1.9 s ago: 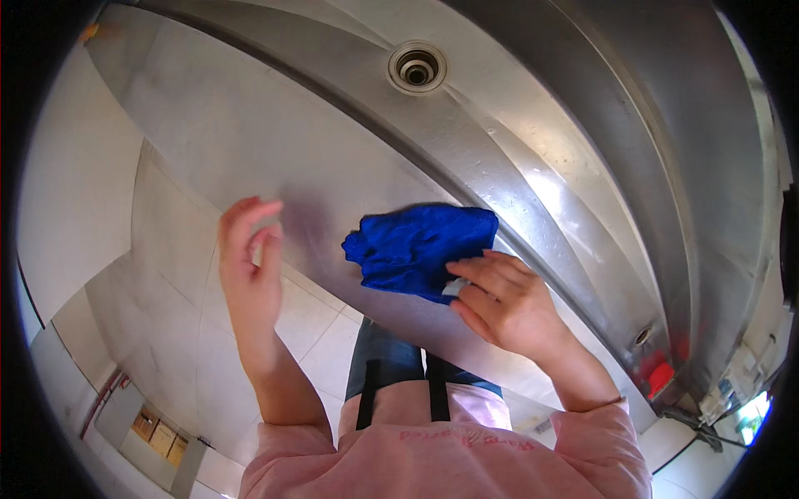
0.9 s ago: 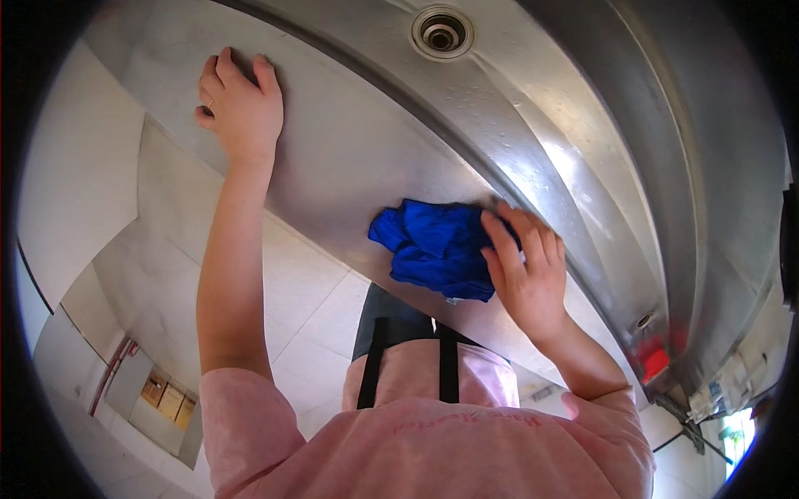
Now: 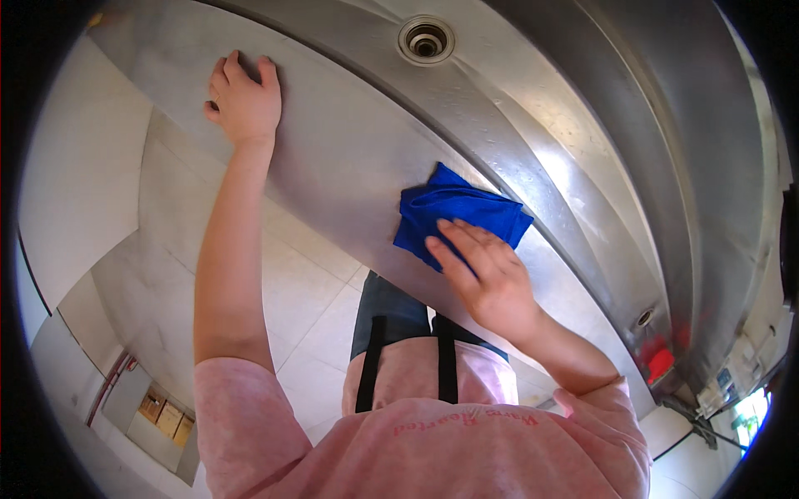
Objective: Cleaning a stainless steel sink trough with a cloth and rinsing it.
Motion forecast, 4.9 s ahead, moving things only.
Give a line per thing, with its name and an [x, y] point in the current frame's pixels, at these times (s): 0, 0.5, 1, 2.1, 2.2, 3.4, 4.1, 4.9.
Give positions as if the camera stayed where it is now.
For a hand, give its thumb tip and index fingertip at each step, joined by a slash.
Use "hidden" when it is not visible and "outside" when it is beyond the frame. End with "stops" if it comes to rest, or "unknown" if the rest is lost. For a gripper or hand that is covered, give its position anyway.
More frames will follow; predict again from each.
blue cleaning cloth: [459, 217] [396, 124] [503, 219] [532, 234] [516, 218] [299, 48] [303, 62] [404, 118]
left hand: [264, 60]/[233, 54] [269, 63]/[238, 55] [281, 77]/[249, 64] [297, 75]/[265, 62] [300, 76]/[268, 63] [168, 2]/[149, 13] [161, 7]/[142, 21] [161, 12]/[142, 24]
right hand: [458, 274]/[445, 240] [346, 166]/[352, 107] [499, 212]/[501, 183] [534, 217]/[536, 209] [510, 197]/[515, 192] [248, 77]/[283, 30] [289, 50]/[317, 46] [383, 99]/[398, 111]

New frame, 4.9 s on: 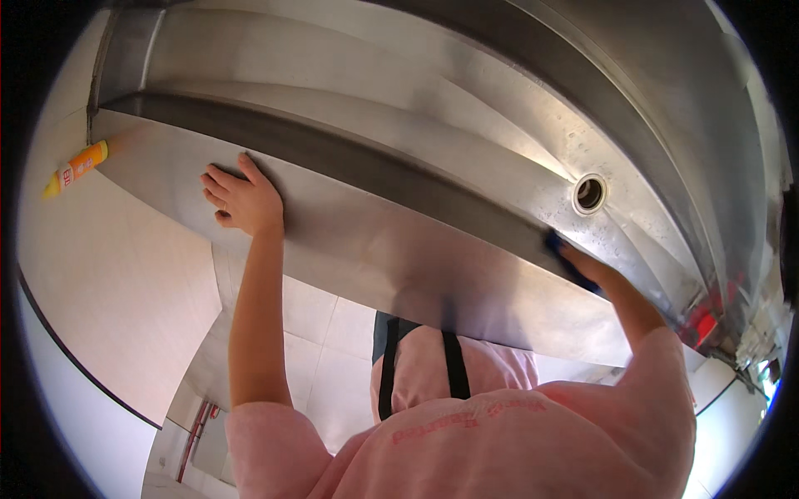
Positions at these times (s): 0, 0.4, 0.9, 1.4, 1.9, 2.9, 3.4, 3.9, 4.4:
blue cleaning cloth: [569, 259] [529, 236] [452, 197] [295, 194] [193, 187] [350, 146] [210, 106] [317, 143] [180, 96]
left hand: [245, 156]/[209, 170] [260, 147]/[220, 161] [288, 141]/[245, 151] [286, 205]/[301, 171] [173, 196]/[183, 179] [339, 154]/[357, 152] [209, 111]/[220, 108] [302, 143]/[320, 142] [185, 102]/[181, 104]
right hand: [557, 249]/[555, 240] [515, 220]/[513, 217] [422, 181]/[445, 174] [289, 198]/[297, 180] [412, 222]/[416, 198] [405, 147]/[404, 158] [397, 151]/[396, 157] stops

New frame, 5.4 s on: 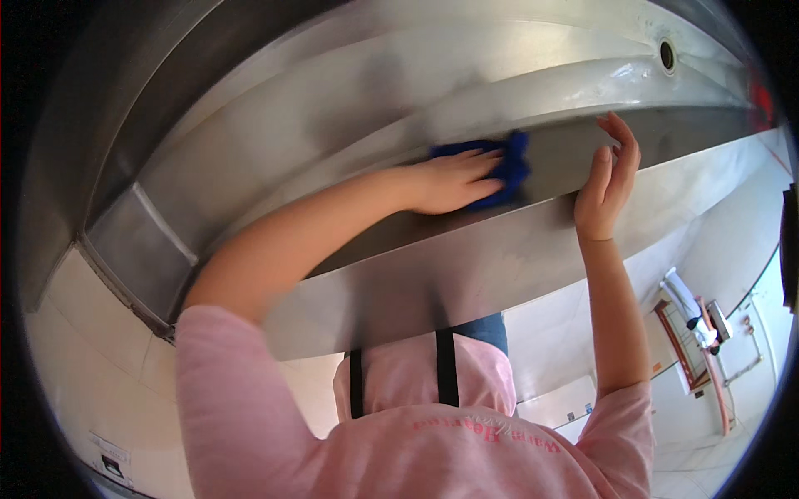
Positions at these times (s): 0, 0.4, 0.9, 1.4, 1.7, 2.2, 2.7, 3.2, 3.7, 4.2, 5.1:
blue cleaning cloth: [492, 170] [512, 147] [476, 184] [535, 160] [615, 136] [541, 136] [587, 102] [414, 114] [568, 95] [243, 152] [255, 70]
left hand: [501, 190]/[499, 159] [520, 158]/[514, 149] [474, 217]/[480, 169] [537, 181]/[529, 151] [617, 158]/[621, 152] [546, 149]/[539, 133] [572, 106]/[588, 99] [411, 138]/[426, 109] [552, 107]/[570, 93] [259, 142]/[236, 148] [270, 84]/[263, 61]
right hand: [608, 144]/[608, 119] [610, 152]/[619, 123] [562, 159]/[580, 125] [694, 148]/[712, 139] [699, 150]/[708, 141] [698, 151]/[704, 140] [700, 155]/[702, 139] [697, 155]/[699, 140] [696, 155]/[698, 141] [698, 157]/[699, 141] [704, 150]/[706, 138]

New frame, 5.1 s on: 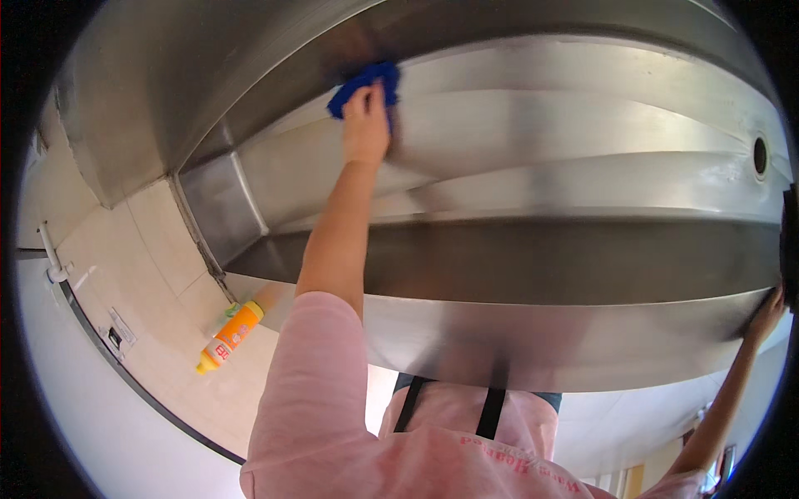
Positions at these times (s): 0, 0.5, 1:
blue cleaning cloth: [367, 90] [253, 164] [257, 147]
left hand: [379, 107]/[376, 83] [263, 154]/[255, 153] [247, 142]/[241, 149]

